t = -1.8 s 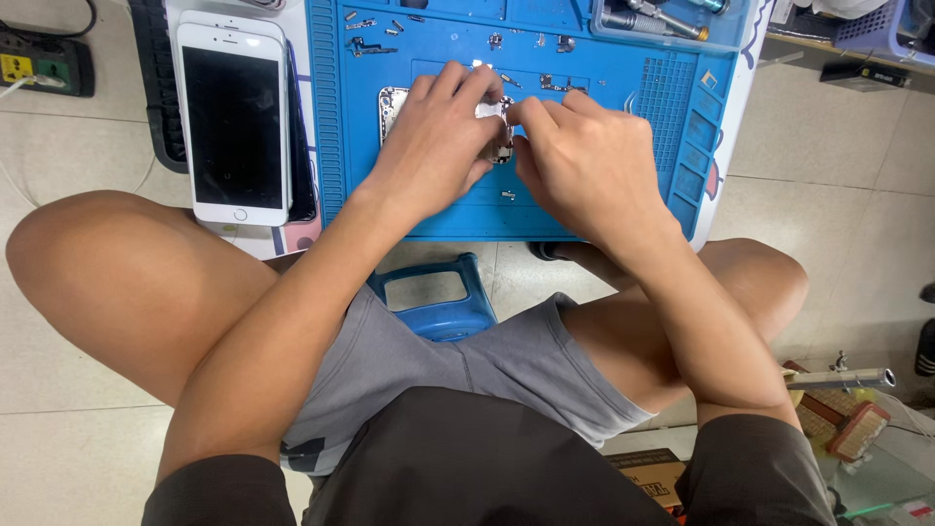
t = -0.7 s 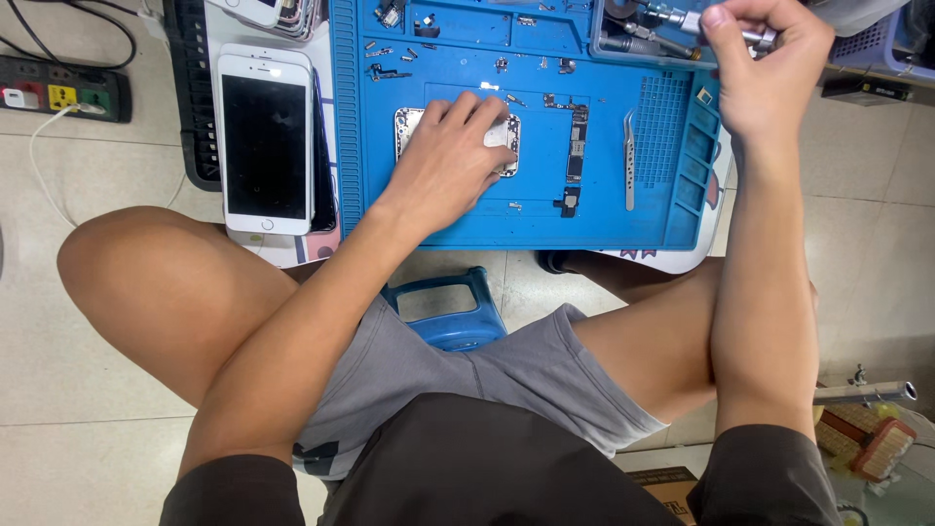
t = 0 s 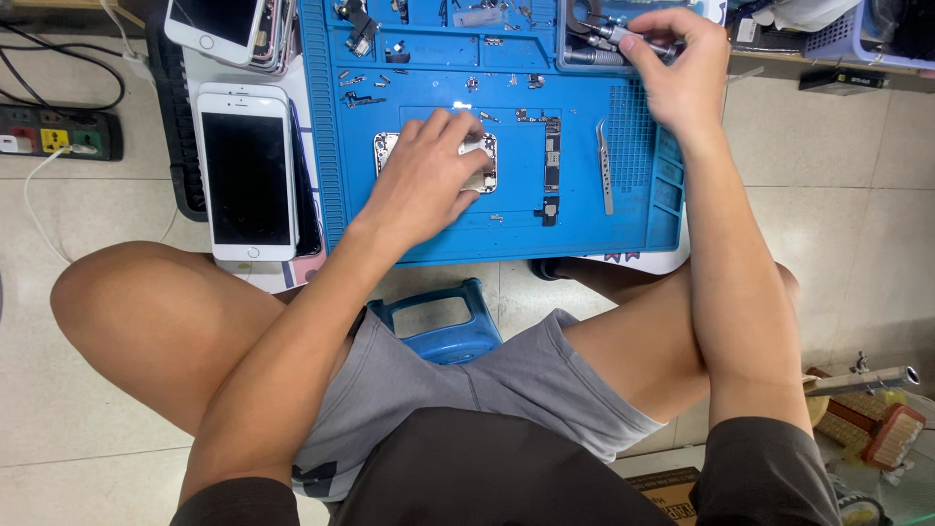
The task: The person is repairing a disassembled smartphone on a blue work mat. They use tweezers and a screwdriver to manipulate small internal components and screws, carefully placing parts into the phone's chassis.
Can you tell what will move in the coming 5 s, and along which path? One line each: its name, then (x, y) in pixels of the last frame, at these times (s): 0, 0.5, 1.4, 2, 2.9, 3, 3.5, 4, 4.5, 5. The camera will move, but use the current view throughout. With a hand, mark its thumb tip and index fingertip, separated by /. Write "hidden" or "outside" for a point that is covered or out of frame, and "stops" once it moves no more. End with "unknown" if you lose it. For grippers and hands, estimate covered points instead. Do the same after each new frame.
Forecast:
silver phone chassis: (435, 162) (441, 165) (441, 165) (441, 165) (441, 165) (441, 165) (446, 164) (439, 166) (441, 168) (424, 134)
curved metal tweezers: (605, 168) (605, 168) (605, 168) (605, 168) (605, 168) (605, 168) (605, 168) (605, 168) (603, 135) (554, 98)
black flex cable assembly: (359, 29) (360, 29) (361, 30) (521, 133) (545, 157) (556, 151) (641, 185) (633, 179) hidden hidden
left hand: (472, 193)/(483, 167) (357, 36)/(389, 18) (383, 26)/(385, 8) (514, 133)/(511, 116) (534, 156)/(538, 121) (520, 148)/(525, 111) (482, 189)/(483, 138) (482, 184)/(494, 128) (482, 182)/(499, 142) (458, 112)/(459, 48)
right hand: (625, 35)/(630, 25) (611, 42)/(612, 36) (602, 74)/(605, 73) (524, 138)/(525, 146) (556, 157)/(554, 161) (566, 152)/(569, 155) (661, 191)/(660, 183) (631, 148)/(640, 152) (599, 139)/(613, 142) (564, 99)/(557, 91)

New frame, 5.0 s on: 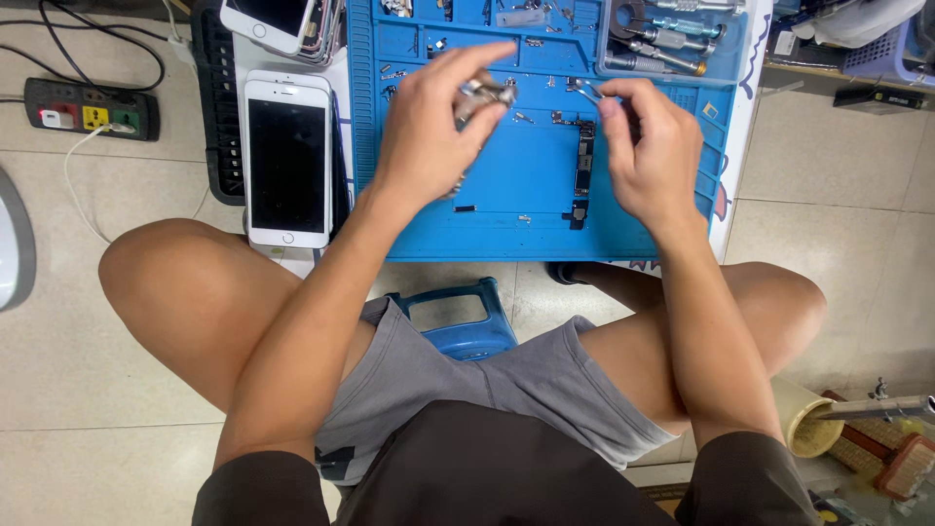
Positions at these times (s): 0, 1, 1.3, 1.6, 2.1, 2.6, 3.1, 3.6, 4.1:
silver phone chassis: (467, 129) (326, 94) (365, 119) (408, 134) (499, 196) (516, 197) (522, 193) (524, 193) (514, 189)
curved metal tweezers: (599, 99) (470, 75) (470, 77) (510, 92) (585, 148) (606, 154) (586, 156) (588, 147) (572, 153)
left hand: (500, 109)/(508, 45) (300, 11)/outside (362, 44)/(337, 28) (412, 68)/(403, 45) (533, 152)/(552, 133) (543, 127)/(550, 120) (545, 125)/(550, 113) (548, 137)/(548, 116) (531, 154)/(535, 122)
right hand: (607, 101)/(600, 93) (463, 72)/(466, 68) (464, 76)/(468, 72) (504, 90)/(501, 85) (581, 144)/(574, 145) (596, 146)/(591, 141) (573, 147)/(572, 137) (587, 140)/(580, 137) (582, 150)/(570, 151)

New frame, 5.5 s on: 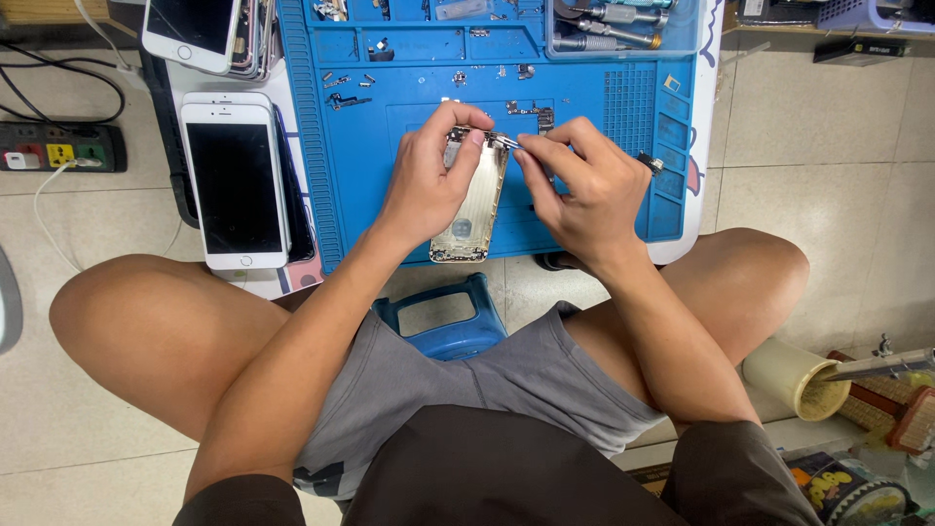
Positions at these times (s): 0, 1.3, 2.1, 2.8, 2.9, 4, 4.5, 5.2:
silver phone chassis: (469, 196) (470, 196) (468, 198) (469, 202) (469, 203) (462, 194) (462, 174) (439, 149)
curved metal tweezers: (519, 148) (523, 149) (521, 150) (521, 152) (520, 152) (616, 122) (616, 119) (617, 148)
left hand: (474, 140)/(492, 129) (479, 134)/(487, 118) (481, 135)/(485, 120) (478, 142)/(484, 120) (477, 142)/(485, 121) (454, 137)/(460, 115) (480, 135)/(473, 111) (478, 155)/(490, 118)
right hand: (527, 140)/(517, 143) (521, 142)/(525, 137) (525, 144)/(524, 141) (523, 145)/(522, 142) (521, 147)/(521, 144) (616, 122)/(619, 125) (613, 119)/(629, 119) (659, 160)/(656, 159)

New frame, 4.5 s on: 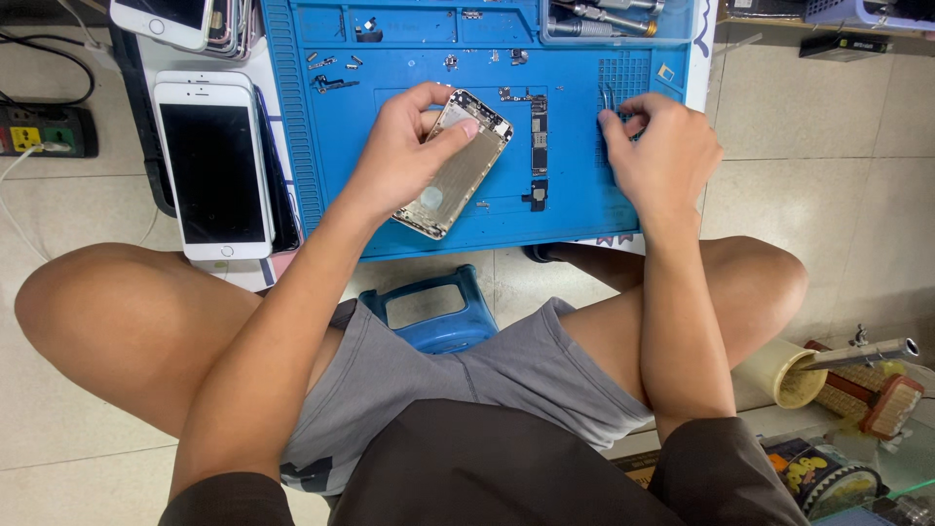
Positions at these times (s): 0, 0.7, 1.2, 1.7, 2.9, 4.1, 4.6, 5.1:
silver phone chassis: (453, 164) (429, 138) (426, 146) (428, 154) stops
curved metal tweezers: (609, 108) (610, 138) (610, 138) (610, 138) (610, 138) (601, 117) (579, 98) (533, 140)
black flex cable assembly: hidden (635, 155) (669, 106) (515, 125) (516, 120) (592, 164) (592, 164) hidden
left hand: (472, 124)/(464, 98) (469, 144)/(483, 106) (473, 148)/(476, 108) (475, 134)/(482, 110) (474, 171)/(480, 158) (468, 162)/(477, 153) stops
right hand: (607, 109)/(622, 109) (651, 151)/(649, 150) (694, 103)/(687, 72) (526, 127)/(524, 107) (528, 118)/(525, 123) (601, 124)/(626, 111) (596, 92)/(574, 88) (527, 134)/(524, 135)

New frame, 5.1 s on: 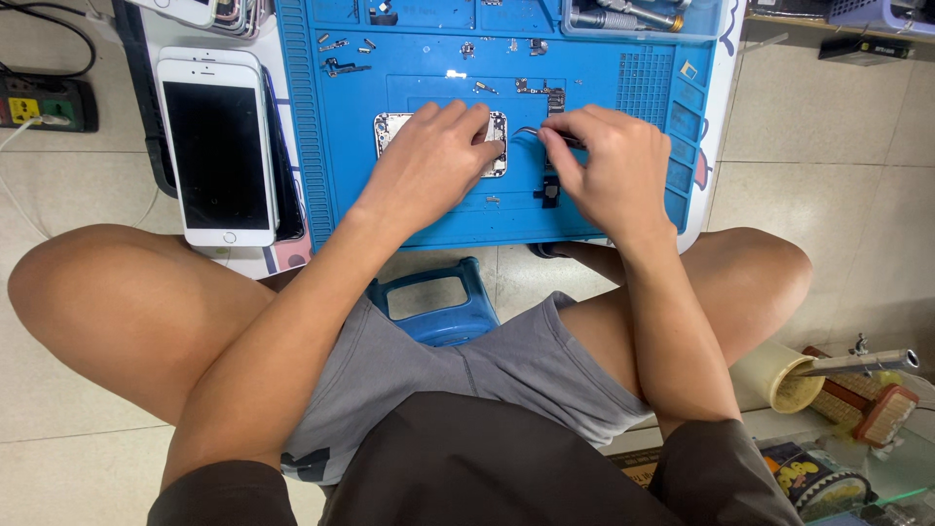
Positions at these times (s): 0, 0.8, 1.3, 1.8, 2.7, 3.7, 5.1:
curved metal tweezers: (552, 134) (541, 141) (514, 139) (513, 138) (525, 141) stops
right hand: (546, 129)/(543, 130) (533, 134)/(532, 137) (528, 134)/(531, 149) (548, 139)/(541, 161) (533, 140)/(536, 142) (536, 128)/(536, 131) (532, 128)/(539, 130)

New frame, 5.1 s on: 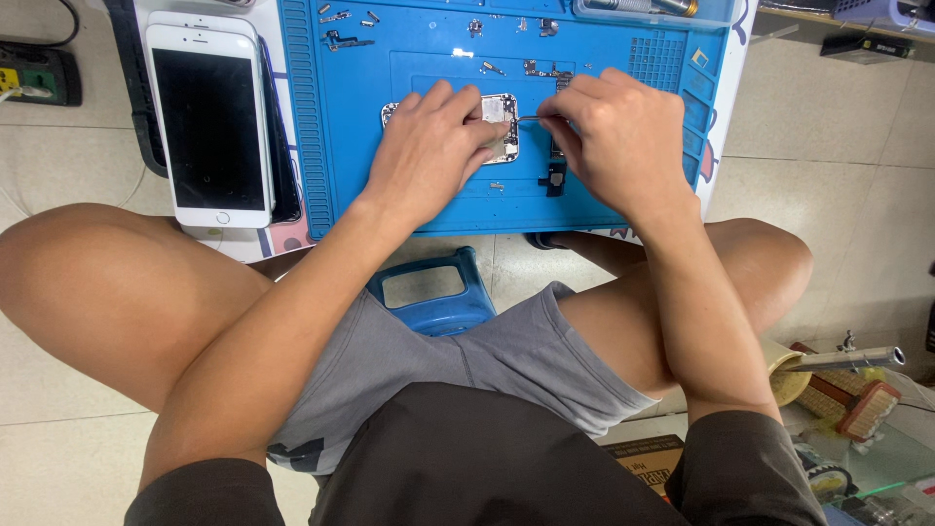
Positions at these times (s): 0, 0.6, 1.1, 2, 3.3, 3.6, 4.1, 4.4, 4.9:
curved metal tweezers: (536, 118) (681, 91) (658, 138) hidden (654, 145) stops
black flex cable assembly: hidden (623, 154) (623, 154) (575, 121) (506, 125) stops
left hand: (491, 148)/(503, 127) (481, 143)/(508, 126) (490, 139)/(498, 142) (490, 166)/(492, 111) (503, 119)/(496, 111) stops
right hand: (542, 112)/(549, 115) (676, 95)/(678, 81) (662, 126)/(660, 120) (588, 116)/(581, 103) (513, 119)/(509, 114) (511, 117)/(507, 112) (524, 118)/(524, 112) (521, 128)/(520, 113) (527, 131)/(525, 106)

